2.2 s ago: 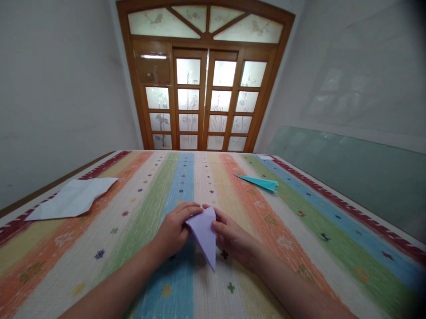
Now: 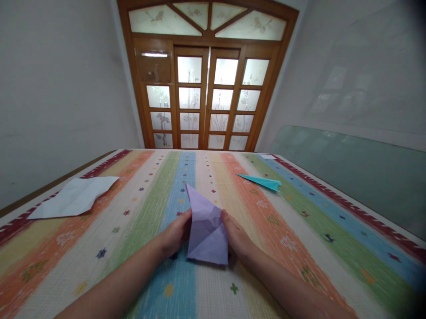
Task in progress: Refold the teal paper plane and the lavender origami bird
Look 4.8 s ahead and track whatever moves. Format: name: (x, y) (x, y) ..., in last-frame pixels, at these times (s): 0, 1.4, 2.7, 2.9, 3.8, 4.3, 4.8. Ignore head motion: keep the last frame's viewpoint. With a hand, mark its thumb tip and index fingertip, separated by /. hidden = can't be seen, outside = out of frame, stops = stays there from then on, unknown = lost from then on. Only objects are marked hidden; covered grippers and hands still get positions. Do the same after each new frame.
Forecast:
lavender origami paper: (207, 230) (205, 229) (199, 216) (198, 217) (211, 210) (211, 225) (206, 240)
left hand: (194, 209)/(213, 218) (199, 213)/(200, 205) (175, 200)/(177, 198) (177, 198)/(178, 197) (178, 200)/(177, 201) (187, 205)/(189, 199) (200, 229)/(200, 229)
right hand: (223, 210)/(208, 214) (213, 220)/(208, 212) (224, 219)/(220, 196) (218, 219)/(216, 200) (229, 202)/(225, 204) (230, 210)/(229, 207) (225, 205)/(217, 204)

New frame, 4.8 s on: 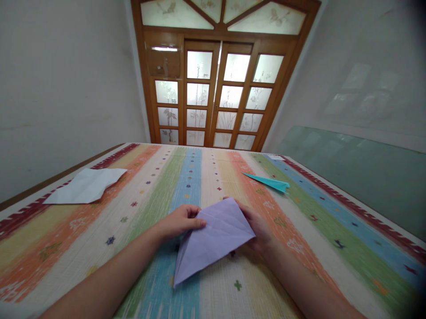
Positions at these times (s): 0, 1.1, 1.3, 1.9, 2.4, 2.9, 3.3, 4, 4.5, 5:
lavender origami paper: (213, 236) (203, 231) (203, 234) (208, 227) (197, 232) (198, 217) (204, 242) (217, 203) (222, 210) (222, 213)
left hand: (207, 225)/(206, 225) (202, 210)/(205, 206) (201, 215)/(205, 200) (207, 213)/(208, 218) (202, 206)/(204, 210) (196, 199)/(196, 208) (207, 215)/(208, 223) (201, 209)/(203, 210) (197, 209)/(202, 201) (204, 217)/(210, 217)
right hand: (233, 203)/(225, 201) (224, 214)/(224, 200) (223, 215)/(220, 204) (228, 214)/(225, 210) (220, 237)/(208, 231) (231, 209)/(225, 200) (212, 236)/(203, 225) (220, 215)/(218, 215) (221, 214)/(218, 209) (222, 215)/(219, 212)

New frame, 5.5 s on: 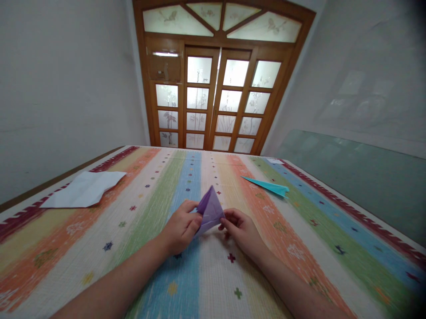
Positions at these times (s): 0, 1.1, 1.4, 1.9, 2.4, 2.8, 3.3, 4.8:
lavender origami paper: (210, 211) (212, 220) (212, 225) (212, 220) (213, 218) (214, 218) (209, 224) (218, 242)
left hand: (201, 218)/(206, 226) (217, 266)/(213, 238) (218, 275)/(209, 242) (216, 258)/(212, 238) (209, 243)/(209, 233) (209, 235)/(209, 231) (212, 243)/(223, 228) (196, 205)/(198, 196)

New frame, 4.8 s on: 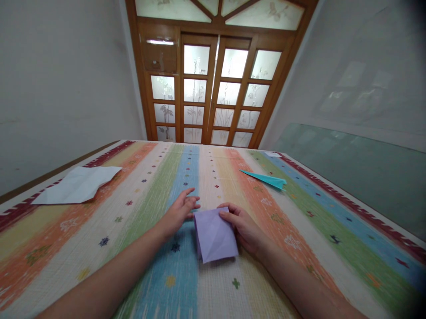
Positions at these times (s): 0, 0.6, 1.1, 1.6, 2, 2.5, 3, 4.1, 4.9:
lavender origami paper: (216, 235) (205, 223) (205, 235) (204, 233) (204, 231) (204, 231) hidden (205, 231) (205, 233)
left hand: (193, 198)/(196, 190) (193, 206)/(196, 203) (203, 230)/(209, 213) (203, 230)/(204, 208) unknown
right hand: (219, 213)/(218, 210) (217, 217)/(214, 205) (213, 225)/(207, 213) (212, 226)/(207, 210) (212, 227)/(207, 210) (211, 224)/(205, 207) unknown

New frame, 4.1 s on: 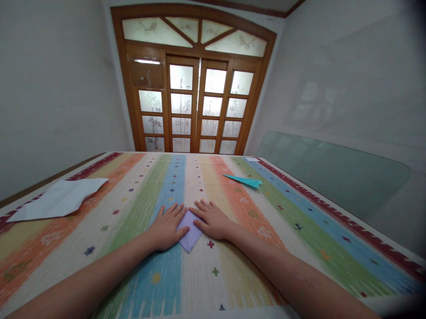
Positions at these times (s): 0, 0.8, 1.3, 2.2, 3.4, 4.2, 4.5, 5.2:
lavender origami paper: (190, 230) (190, 233) (191, 229) (193, 236) (193, 236) (191, 235) (191, 236) (197, 238)
left hand: (189, 229)/(188, 210) (190, 223)/(189, 208) (187, 225)/(188, 208) (190, 239)/(197, 218) (191, 237)/(197, 220) (189, 236)/(196, 222) (190, 237)/(197, 223) (194, 251)/(195, 240)

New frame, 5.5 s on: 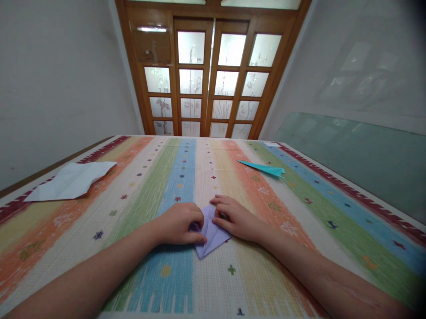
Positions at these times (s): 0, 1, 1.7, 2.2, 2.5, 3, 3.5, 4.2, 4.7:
left hand: (208, 244)/(203, 231) (201, 259)/(216, 220) (206, 248)/(214, 220) (202, 218)/(202, 214) (198, 212)/(200, 206) (199, 222)/(206, 220) (198, 217)/(207, 213) (199, 216)/(205, 214) (206, 237)/(209, 226)
right hand: (215, 221)/(218, 222) (216, 218)/(220, 217) (223, 220)/(220, 223) (220, 238)/(215, 230) (219, 232)/(214, 230) (219, 233)/(209, 219) (220, 236)/(208, 217) (219, 230)/(208, 213) (219, 232)/(206, 213)

